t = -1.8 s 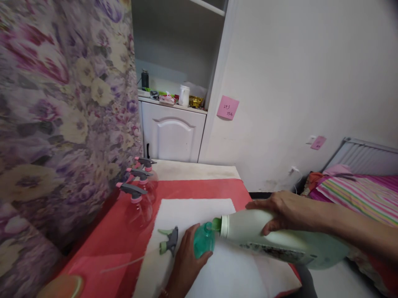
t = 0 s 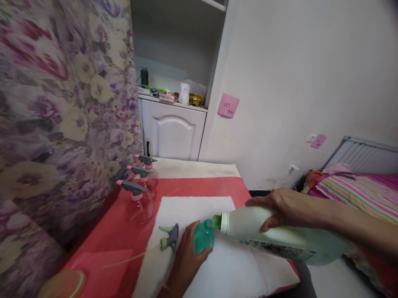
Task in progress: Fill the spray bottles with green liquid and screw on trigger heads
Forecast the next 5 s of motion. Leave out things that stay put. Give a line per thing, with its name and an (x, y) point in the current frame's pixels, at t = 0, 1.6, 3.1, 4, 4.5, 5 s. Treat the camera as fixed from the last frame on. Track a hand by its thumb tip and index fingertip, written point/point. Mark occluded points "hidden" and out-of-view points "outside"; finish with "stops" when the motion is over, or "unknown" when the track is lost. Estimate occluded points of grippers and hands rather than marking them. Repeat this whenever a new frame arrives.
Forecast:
pale green detergent jug: (279, 234) (224, 196) (228, 197) stops
green translucent spray bottle: (204, 238) hidden (204, 250) stops
grey and green trigger head: (171, 238) (171, 238) (169, 240) (181, 209) (202, 213) (209, 221)
right hand: (262, 233)/(248, 209) (230, 210)/(238, 196) (209, 273)/(215, 233) (206, 277)/(209, 233) stops

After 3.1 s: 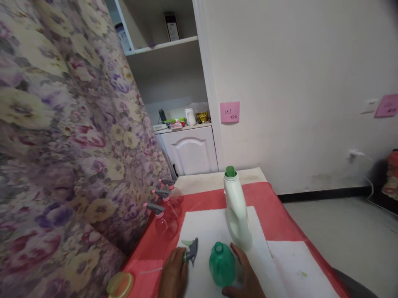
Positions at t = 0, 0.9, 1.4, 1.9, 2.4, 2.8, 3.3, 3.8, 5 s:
grey and green trigger head: (190, 252) (179, 227) (173, 237) (204, 238) (214, 241) (215, 240) (214, 243) (214, 242) (216, 238)
left hand: (185, 261)/(188, 251) (182, 239)/(178, 229) (181, 250)/(176, 231) (209, 249)/(204, 235) (220, 251)/(216, 243) (222, 248)/(218, 246) (222, 251)/(219, 250) (220, 256)/(219, 246) (219, 240)/(219, 245)
right hand: (228, 290)/(232, 247) (225, 293)/(225, 248) (225, 292)/(225, 247) (223, 294)/(225, 247) (225, 295)/(225, 248) (226, 293)/(226, 247) (227, 274)/(227, 246) (221, 255)/(215, 245) (219, 256)/(215, 246)

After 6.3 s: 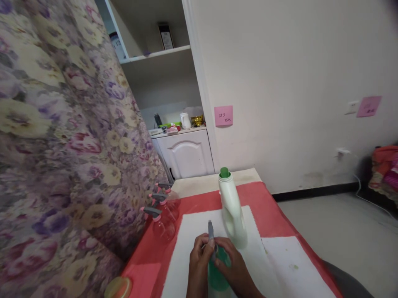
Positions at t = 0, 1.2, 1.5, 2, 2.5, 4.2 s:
left hand: (214, 240)/(215, 243) (213, 242)/(215, 245) (213, 242)/(215, 244) (212, 242)/(214, 245) (213, 241)/(214, 245) (206, 273)/(205, 260)
right hand: (216, 260)/(214, 245) (212, 255)/(211, 247) (212, 253)/(213, 248) (211, 254)/(211, 248) (214, 255)/(211, 251) (235, 260)/(229, 248)

